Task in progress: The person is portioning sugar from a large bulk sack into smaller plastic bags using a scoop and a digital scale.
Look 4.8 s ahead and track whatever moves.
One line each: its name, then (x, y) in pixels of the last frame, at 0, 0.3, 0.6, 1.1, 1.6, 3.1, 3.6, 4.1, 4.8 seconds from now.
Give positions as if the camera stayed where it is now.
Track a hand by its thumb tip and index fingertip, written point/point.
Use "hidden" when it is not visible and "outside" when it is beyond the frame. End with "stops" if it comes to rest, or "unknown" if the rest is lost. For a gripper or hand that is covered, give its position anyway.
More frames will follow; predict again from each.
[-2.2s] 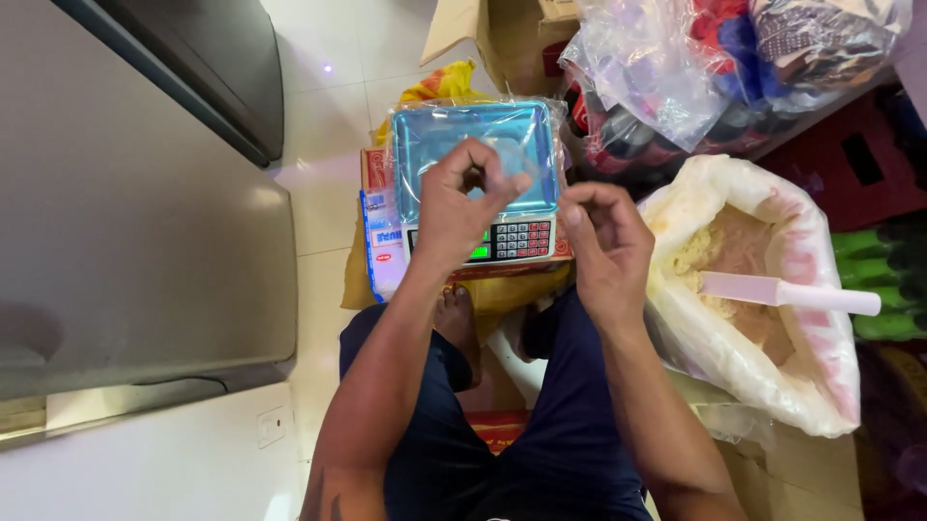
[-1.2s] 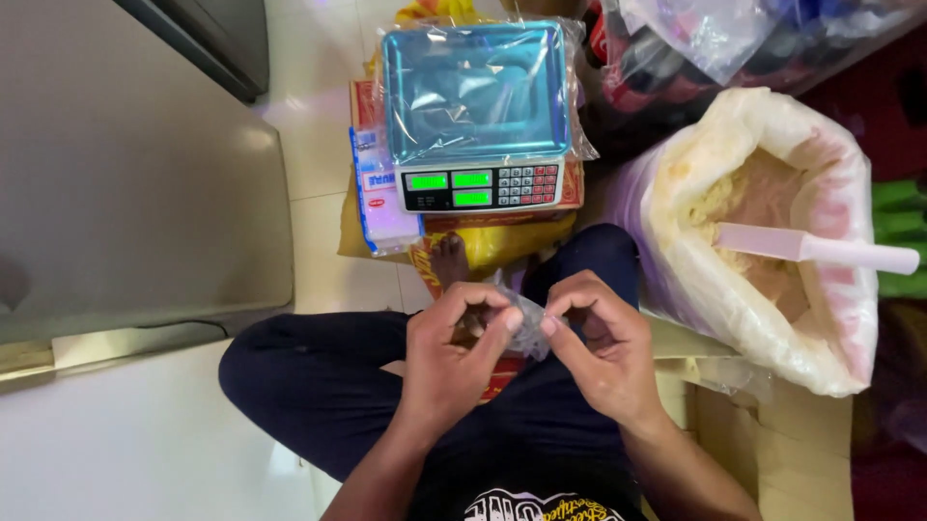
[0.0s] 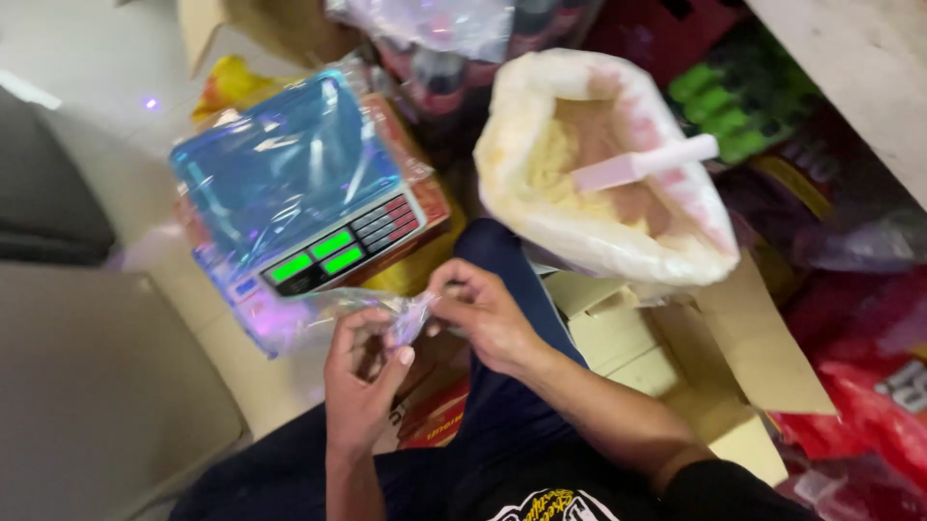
small clear plastic bag: (406, 318) (394, 308) (414, 298) (390, 296) (377, 269) (244, 122) (246, 121) (239, 131) (270, 122)
left hand: (398, 354)/(384, 318) (377, 316)/(375, 302) (409, 335)/(387, 292) (387, 310)/(352, 279) (351, 279)/(321, 251) (221, 127)/(174, 94) (230, 132)/(192, 98) (220, 143)/(164, 103) (254, 145)/(213, 97)
right hand: (429, 306)/(432, 299) (421, 332)/(412, 316) (443, 289)/(435, 284) (408, 297)/(407, 289) (395, 297)/(396, 279) (266, 130)/(271, 115) (273, 135)/(275, 114) (269, 134)/(265, 121) (293, 113)/(286, 114)

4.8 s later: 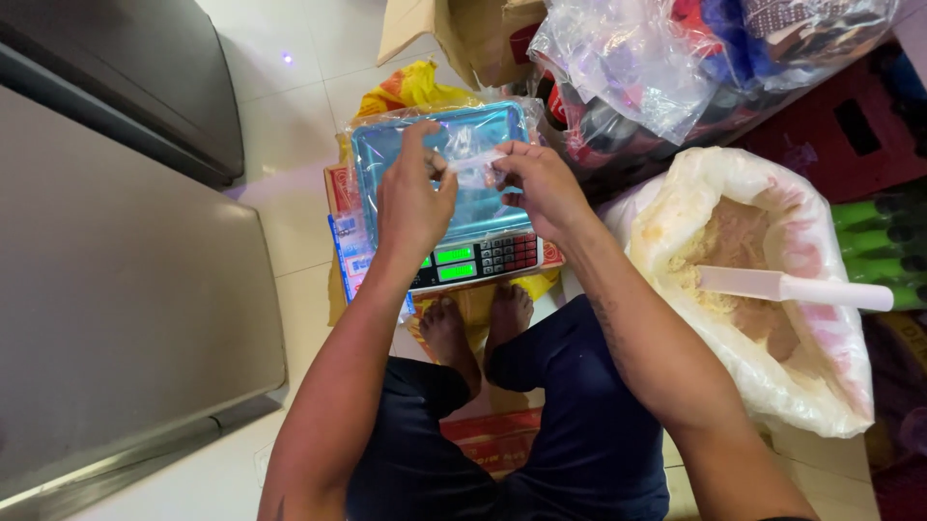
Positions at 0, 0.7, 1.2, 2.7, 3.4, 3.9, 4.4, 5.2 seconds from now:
small clear plastic bag: (472, 164) (470, 170) (483, 196) (459, 160) (443, 149) (444, 147) (457, 168) (482, 152)
left hand: (450, 177)/(437, 130) (449, 179)/(444, 142) (466, 228)/(446, 139) (437, 171)/(435, 128) (425, 139)/(425, 125) (425, 145)/(404, 114) (443, 180)/(425, 122) (463, 176)/(437, 108)
right hand: (496, 162)/(489, 160) (487, 173)/(481, 167) (507, 196)/(510, 187) (479, 155)/(485, 154) (466, 162)/(465, 152) (459, 161)/(463, 152) (485, 150)/(476, 156) (507, 175)/(506, 154)

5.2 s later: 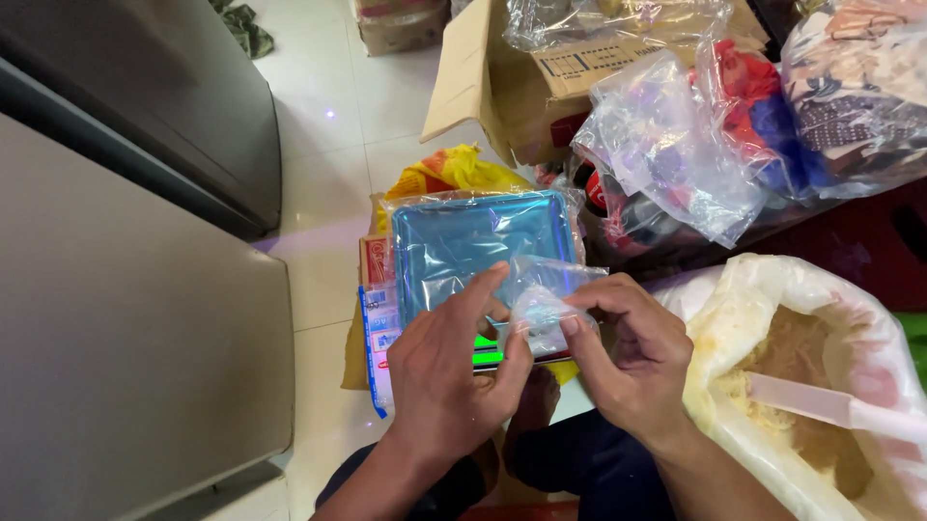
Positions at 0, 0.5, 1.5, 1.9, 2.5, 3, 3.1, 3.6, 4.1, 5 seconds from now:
small clear plastic bag: (543, 307) (507, 296) (496, 290) (493, 280) (490, 276) (490, 278) (491, 277) (479, 276) (490, 283) (488, 288)
left hand: (519, 331)/(499, 267) (477, 306)/(482, 253) (477, 294)/(469, 245) (499, 292)/(463, 233) (484, 282)/(461, 230) (478, 295)/(467, 230) (483, 293)/(469, 229) (469, 273)/(453, 226) (480, 282)/(457, 231) (476, 283)/(465, 226)
right hand: (567, 328)/(569, 308) (528, 299)/(531, 284) (521, 296)/(513, 278) (514, 275)/(516, 270) (511, 274)/(513, 259) (509, 266)/(507, 263) (505, 267)/(505, 264) (503, 320)/(490, 286) (515, 328)/(503, 307) (509, 322)/(505, 306)

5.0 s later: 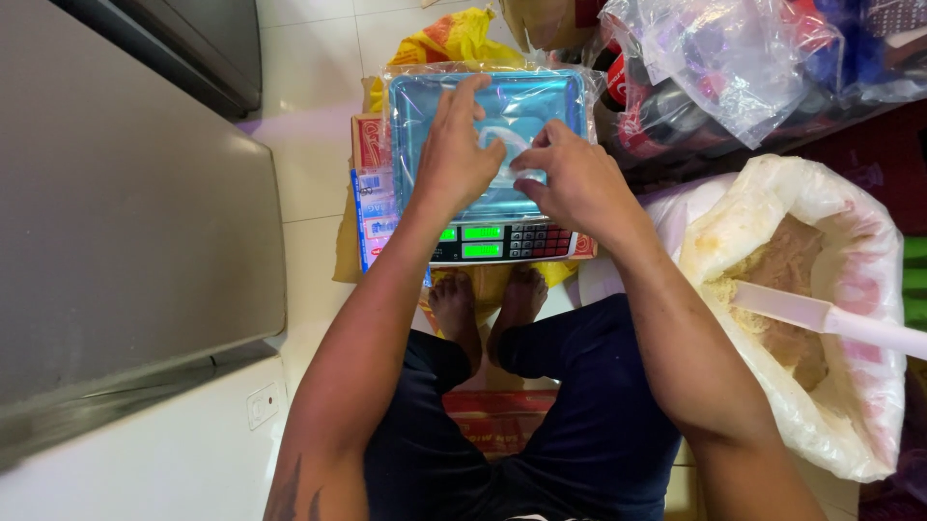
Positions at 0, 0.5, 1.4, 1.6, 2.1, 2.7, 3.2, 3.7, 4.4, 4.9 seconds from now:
small clear plastic bag: (504, 151) (501, 121) (498, 107) (485, 107) (495, 125) (498, 126) (502, 123) (505, 129) (503, 142) (508, 139)
left hand: (491, 145)/(485, 77) (478, 141)/(494, 124) (484, 126)/(481, 112) (470, 133)/(481, 121) (474, 152)/(490, 142) (482, 149)/(494, 116) (484, 128)/(475, 114) (485, 119)/(478, 118) (486, 143)/(486, 119) (480, 152)/(499, 149)
right hand: (523, 187)/(520, 172) (521, 166)/(511, 139) (527, 150)/(524, 134) (558, 132)/(548, 101) (516, 125)/(520, 99) (518, 122)/(523, 115) (516, 119)/(526, 114) (536, 149)/(530, 128) (522, 182)/(513, 137) (527, 167)/(518, 155)

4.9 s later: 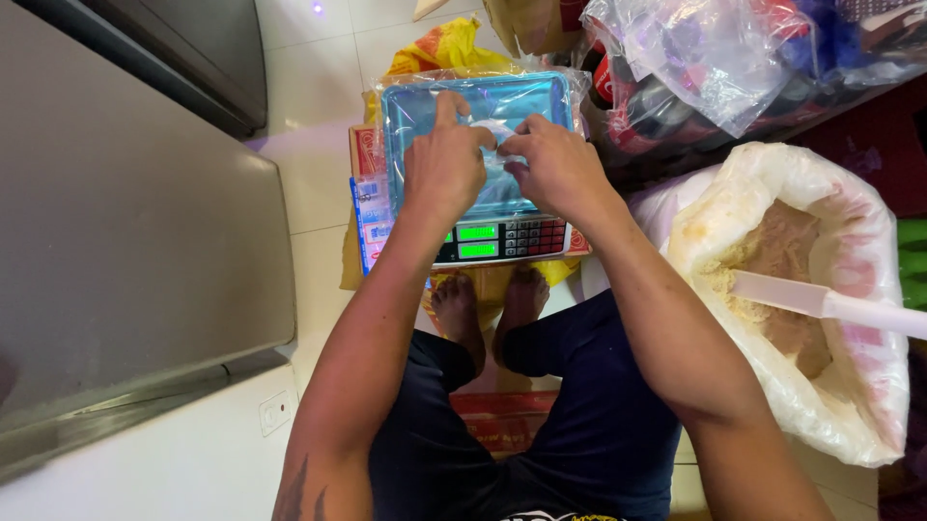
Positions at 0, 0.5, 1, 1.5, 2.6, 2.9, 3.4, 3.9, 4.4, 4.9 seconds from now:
small clear plastic bag: (495, 142) (494, 138) (494, 145) (485, 148) (491, 143) (480, 137) (458, 145) (468, 155) stops
pale pink plastic scoop: (826, 302) (826, 302) (826, 302) (826, 302) (826, 302) (826, 302) (821, 305) (811, 311) (797, 312) (801, 318)
left hand: (469, 156)/(488, 151) (480, 151)/(492, 141) (485, 136)/(465, 148) (469, 152)/(447, 118) (462, 142)/(456, 116) (442, 140)/(441, 111) (432, 150)/(428, 123) (449, 157)/(438, 125) (447, 155)/(441, 128) (447, 155)/(444, 131)
right hand: (515, 168)/(506, 157) (519, 167)/(504, 156) (517, 160)/(507, 155) (522, 168)/(501, 158) (533, 170)/(508, 136) (706, 171)/(700, 133) (901, 334)/(907, 316) (830, 312)/(844, 310) (812, 320)/(824, 314) (824, 335)/(832, 336)

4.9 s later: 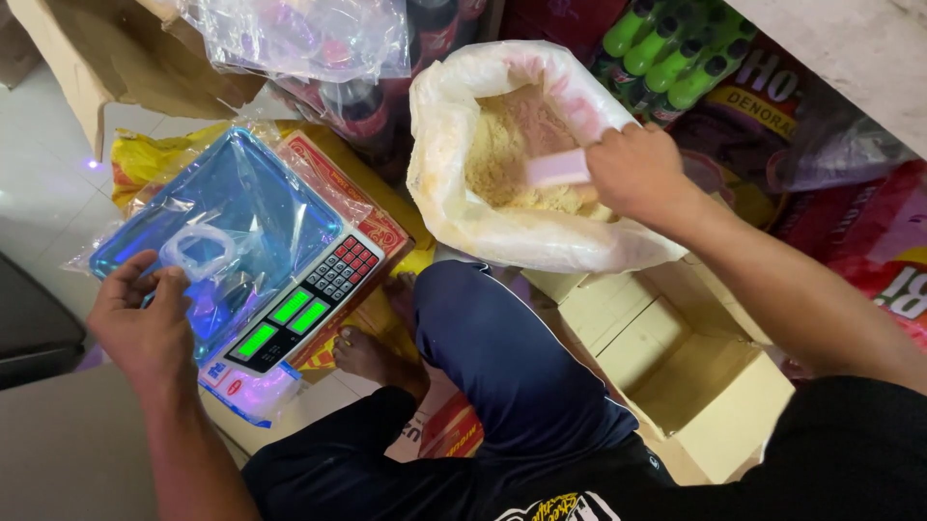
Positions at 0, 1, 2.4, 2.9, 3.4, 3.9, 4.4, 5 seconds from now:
small clear plastic bag: (201, 255) (197, 259) (199, 260) (201, 261) (205, 258) (203, 258) (202, 258) (201, 235)
pale pink plastic scoop: (585, 165) (597, 190) (533, 187) (534, 192) (549, 158) (523, 150) (561, 184) (559, 138)
right hand: (604, 168)/(612, 163) (618, 191)/(636, 183) (540, 186)/(553, 185) (543, 192)/(550, 188) (567, 157)/(584, 169) (531, 151)/(552, 152) (586, 177)/(582, 160) (579, 162)/(582, 129)

